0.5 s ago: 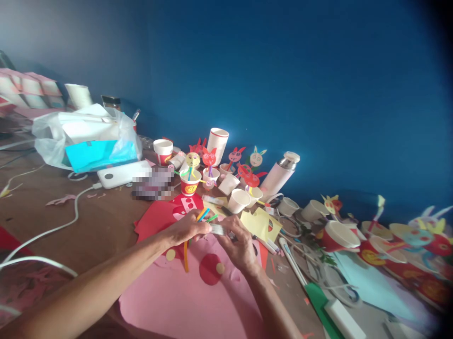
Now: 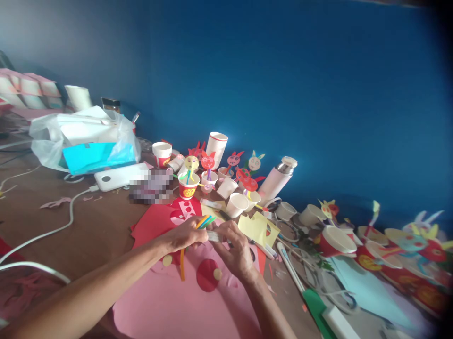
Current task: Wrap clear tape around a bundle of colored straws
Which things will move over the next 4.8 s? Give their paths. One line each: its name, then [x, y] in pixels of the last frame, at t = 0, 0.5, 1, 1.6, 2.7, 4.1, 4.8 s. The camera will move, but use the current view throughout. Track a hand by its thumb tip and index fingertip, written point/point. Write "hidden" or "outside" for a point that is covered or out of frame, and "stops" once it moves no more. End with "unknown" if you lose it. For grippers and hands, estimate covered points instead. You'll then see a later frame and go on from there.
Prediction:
roll of clear tape: [213, 235] [214, 234] [216, 224] [212, 222] [215, 228] stops
left hand: [205, 238]/[211, 234] [210, 235]/[210, 238] [213, 231]/[215, 223] [215, 229]/[214, 226] [222, 230]/[212, 226] [220, 229]/[215, 226] [220, 233]/[219, 228]
right hand: [214, 239]/[210, 235] [213, 238]/[211, 232] [223, 233]/[224, 218] [224, 230]/[219, 227] [228, 230]/[223, 230] [230, 221]/[227, 229] [239, 218]/[235, 224]

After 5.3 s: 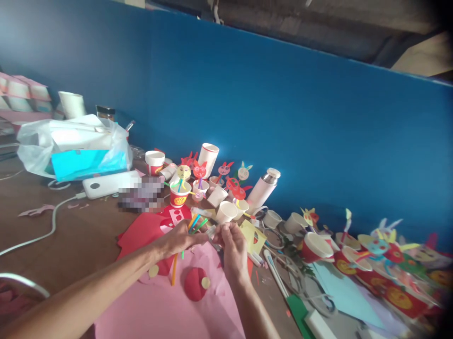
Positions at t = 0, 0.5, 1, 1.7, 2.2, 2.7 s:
roll of clear tape: [207, 232] [208, 238] [206, 235] [206, 219] stops
left hand: [212, 236]/[206, 241] [212, 234]/[202, 244] [212, 228]/[207, 238] [210, 226]/[204, 228] [210, 227]/[205, 229] [207, 238]/[204, 234]
right hand: [226, 224]/[221, 231] [229, 221]/[223, 229] [231, 222]/[223, 217] [215, 228]/[210, 227] [216, 230]/[212, 231] [215, 230]/[211, 238]

